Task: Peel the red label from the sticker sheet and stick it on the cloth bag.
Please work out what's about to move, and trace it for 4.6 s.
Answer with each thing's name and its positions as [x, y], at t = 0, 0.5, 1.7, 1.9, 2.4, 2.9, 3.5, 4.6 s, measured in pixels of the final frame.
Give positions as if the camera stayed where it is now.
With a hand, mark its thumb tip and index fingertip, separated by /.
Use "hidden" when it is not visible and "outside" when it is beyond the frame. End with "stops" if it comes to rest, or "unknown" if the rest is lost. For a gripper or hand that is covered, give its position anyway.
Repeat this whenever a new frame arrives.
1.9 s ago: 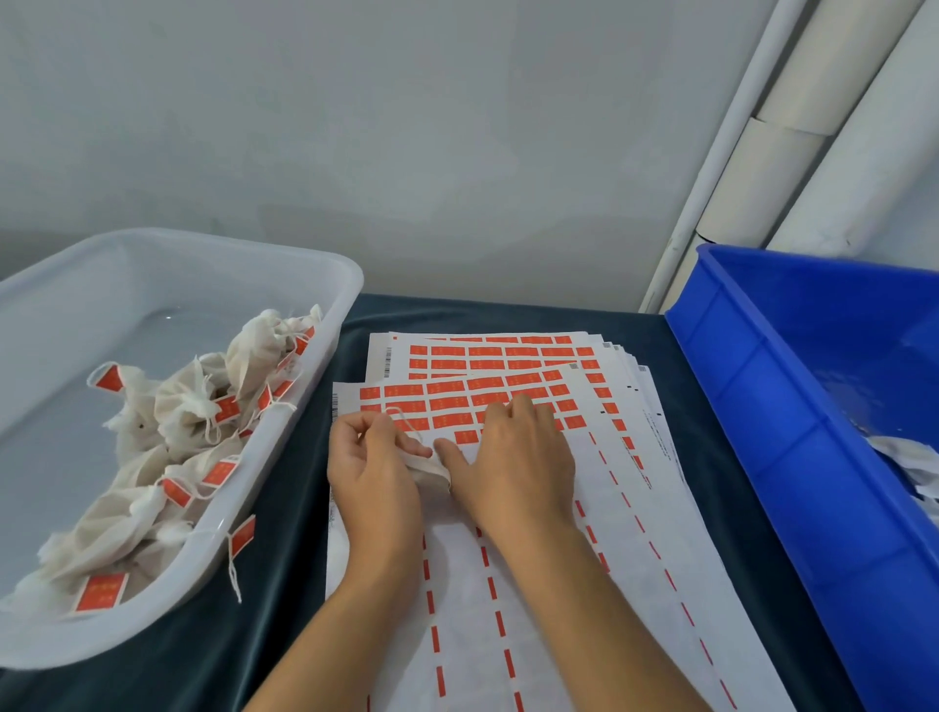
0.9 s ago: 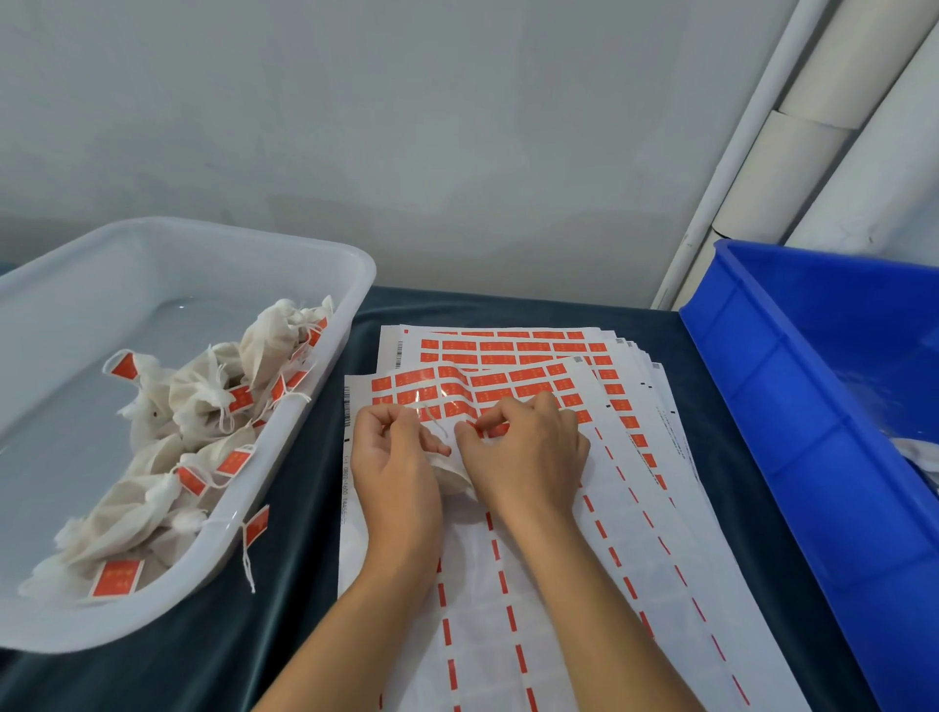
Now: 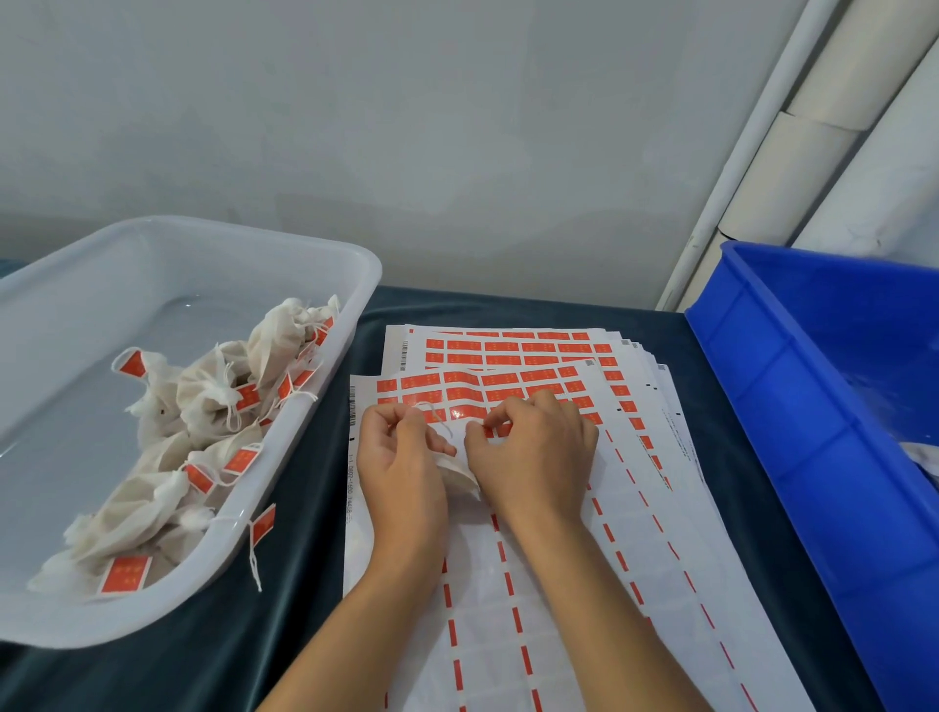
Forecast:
left hand: [407, 415]/[423, 416] [403, 414]/[421, 416] [407, 414]/[423, 419] [407, 415]/[423, 419] [405, 414]/[423, 417] [425, 408]/[435, 413] [448, 418]/[451, 443] [457, 425]/[460, 426]
right hand: [472, 413]/[493, 413] [488, 410]/[497, 406] [469, 415]/[492, 413] [474, 412]/[490, 419] [475, 415]/[489, 430] [491, 432]/[510, 407] [486, 433]/[496, 424] [467, 443]/[487, 432]

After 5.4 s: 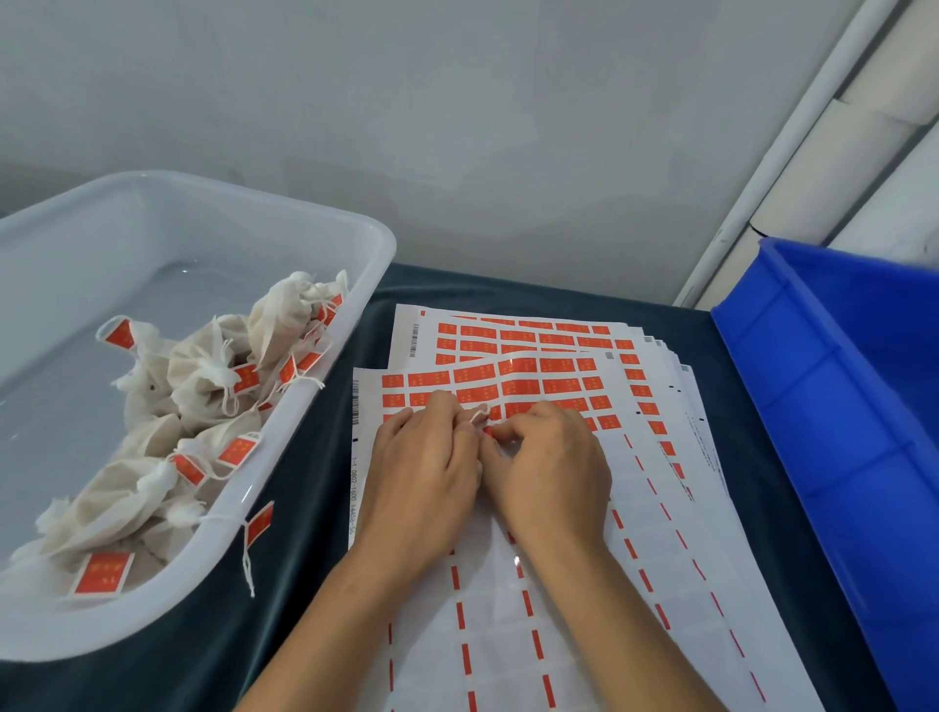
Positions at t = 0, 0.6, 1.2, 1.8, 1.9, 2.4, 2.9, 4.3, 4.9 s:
white cloth drawstring bag: hidden hidden [485, 474] [490, 479] [494, 484] stops
red sticker label: [530, 425] [530, 425] [530, 425] [530, 425] [530, 425] [537, 422] [523, 422] [523, 426] [510, 424]
left hand: [464, 420]/[467, 441] [469, 412]/[466, 431] [531, 470]/[499, 426] [529, 466]/[505, 403] [524, 467]/[504, 420] [516, 469]/[503, 437] [523, 472]/[505, 428] [520, 460]/[500, 417] [517, 461]/[499, 419]
right hand: [480, 419]/[501, 416] [523, 414]/[532, 408] [519, 435]/[551, 415] [516, 419]/[550, 410] [516, 422]/[552, 407] [516, 425]/[545, 406] [524, 417]/[541, 425] [510, 429]/[535, 409] [514, 454]/[534, 432]

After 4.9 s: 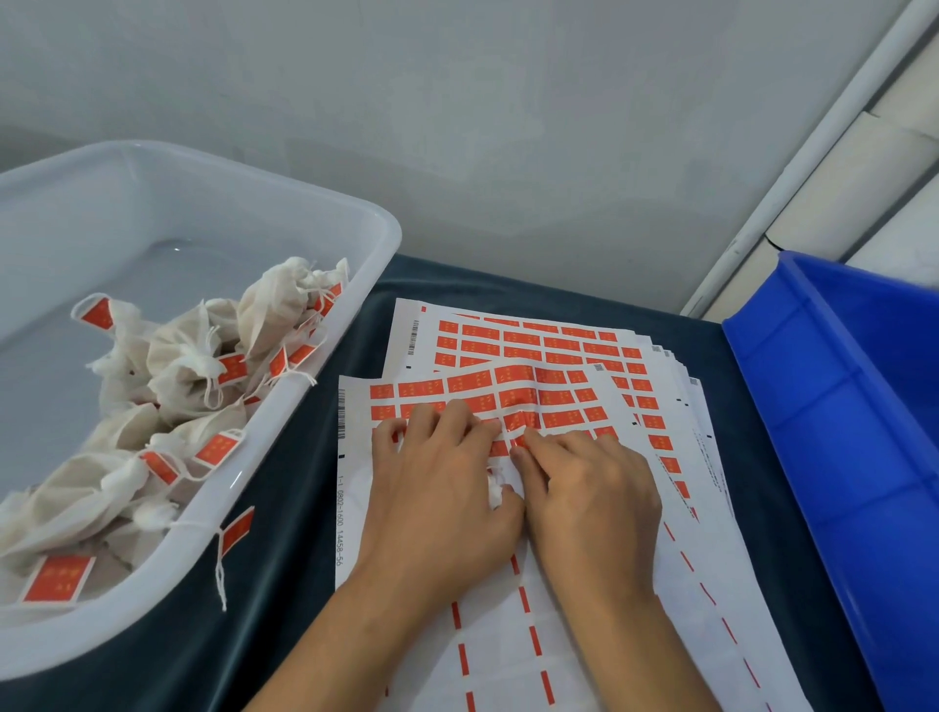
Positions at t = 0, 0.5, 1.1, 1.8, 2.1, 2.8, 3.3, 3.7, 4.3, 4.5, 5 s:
white cloth drawstring bag: [496, 489] [494, 487] [492, 476] [476, 481] [478, 480] [526, 503] [517, 513] [509, 521] [497, 534] [504, 542] [527, 551]
red sticker label: [519, 439] [512, 445] [516, 417] [585, 380] [573, 378] [607, 384] [588, 390] [603, 390] [624, 430] [610, 451] [577, 448]
left hand: [518, 471]/[499, 425] [517, 470]/[502, 427] [554, 479]/[497, 384] [533, 468]/[497, 474] [537, 461]/[537, 465] [547, 489]/[547, 477] [563, 481]/[560, 488] [544, 474]/[547, 495] [530, 435]/[548, 460] [533, 439]/[552, 459] [559, 452]/[569, 446]
right hand: [514, 464]/[536, 441] [520, 430]/[532, 419] [536, 393]/[538, 398] [572, 441]/[600, 385] [548, 459]/[591, 383] [594, 453]/[625, 392] [581, 462]/[604, 395] [596, 452]/[622, 392] [650, 440]/[633, 424] [632, 457]/[608, 437] [601, 466]/[582, 429]

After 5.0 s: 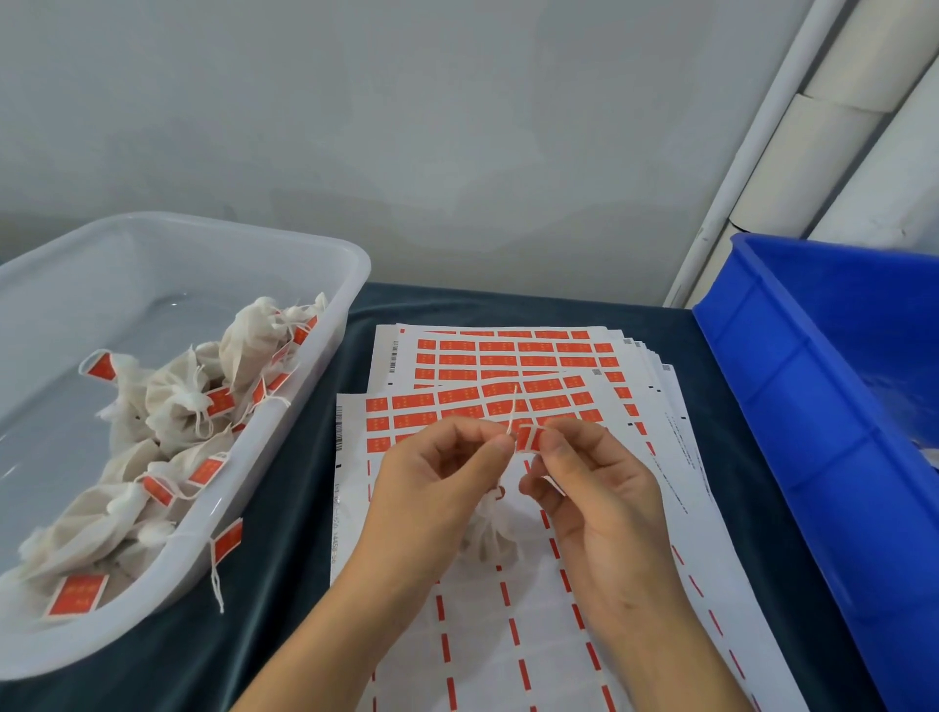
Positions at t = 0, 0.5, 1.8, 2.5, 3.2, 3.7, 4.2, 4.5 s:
white cloth drawstring bag: [489, 534] [498, 541] [501, 547] [491, 511] [488, 514] [499, 543] stops
left hand: [508, 441]/[522, 436] [525, 445]/[537, 436] [524, 442]/[538, 448] [541, 458]/[517, 431] [538, 460]/[533, 433] [510, 442]/[516, 438] stops

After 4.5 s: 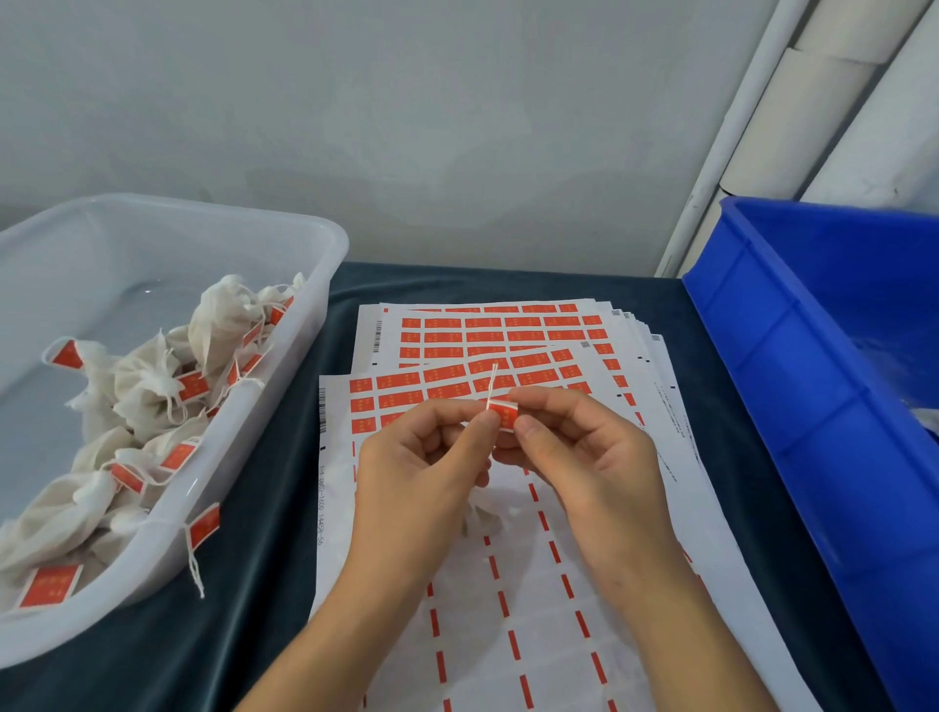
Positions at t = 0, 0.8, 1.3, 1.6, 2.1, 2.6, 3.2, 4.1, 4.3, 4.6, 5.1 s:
white cloth drawstring bag: [481, 515] [480, 515] [479, 510] [481, 516] [483, 519] [495, 523] [466, 474] [181, 378] [99, 387] [139, 419] [139, 431]
red sticker label: [502, 414] [503, 417] [507, 424] [508, 429] [514, 426] [516, 428] [520, 425] [321, 407] [269, 403] [181, 395] [213, 470]
left hand: [488, 409]/[500, 414] [486, 411]/[499, 416] [489, 411]/[502, 420] [491, 409]/[510, 420] [496, 418]/[508, 440] [503, 436]/[513, 449] [516, 466]/[507, 455] [187, 372]/[179, 354] [118, 377]/[113, 362] [147, 413]/[170, 390] [448, 451]/[478, 433]
right hand: [523, 424]/[512, 397] [529, 418]/[512, 400] [527, 417]/[510, 416] [530, 415]/[505, 417] [529, 413]/[503, 418] [516, 426]/[507, 426] [527, 417]/[517, 414] [189, 547]/[146, 428] [108, 504]/[57, 427] [148, 479]/[118, 450] [449, 477]/[430, 439]

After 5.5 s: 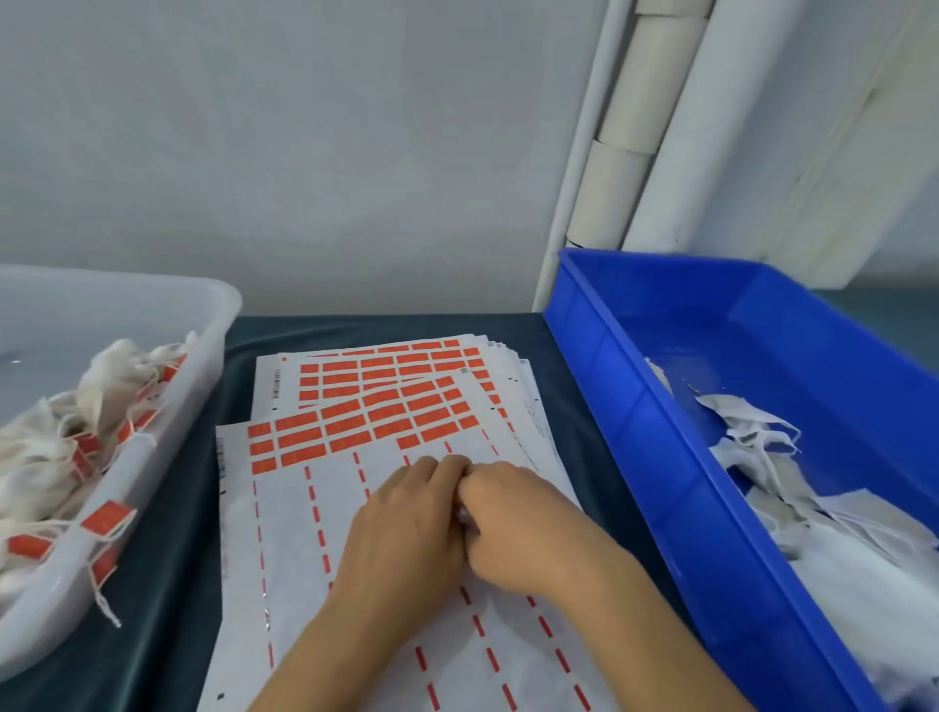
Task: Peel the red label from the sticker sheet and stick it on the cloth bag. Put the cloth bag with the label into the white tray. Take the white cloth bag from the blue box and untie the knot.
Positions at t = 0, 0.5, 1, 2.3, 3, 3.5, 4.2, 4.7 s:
white cloth drawstring bag: hidden hidden hidden [688, 358] [368, 466] [370, 498] [380, 505] [376, 486]
left hand: [467, 490]/[478, 444] [514, 470]/[507, 387] [572, 554]/[575, 484] [555, 508]/[558, 453] [372, 450]/[372, 444] [385, 469]/[375, 472] [405, 473]/[399, 496] [382, 465]/[389, 486]
right hand: [468, 522]/[448, 518] [508, 384]/[515, 415] [671, 435]/[666, 436] [707, 317]/[710, 333] [394, 442]/[395, 430] [404, 444]/[406, 443] [455, 429]/[460, 426] [467, 415]/[461, 418]

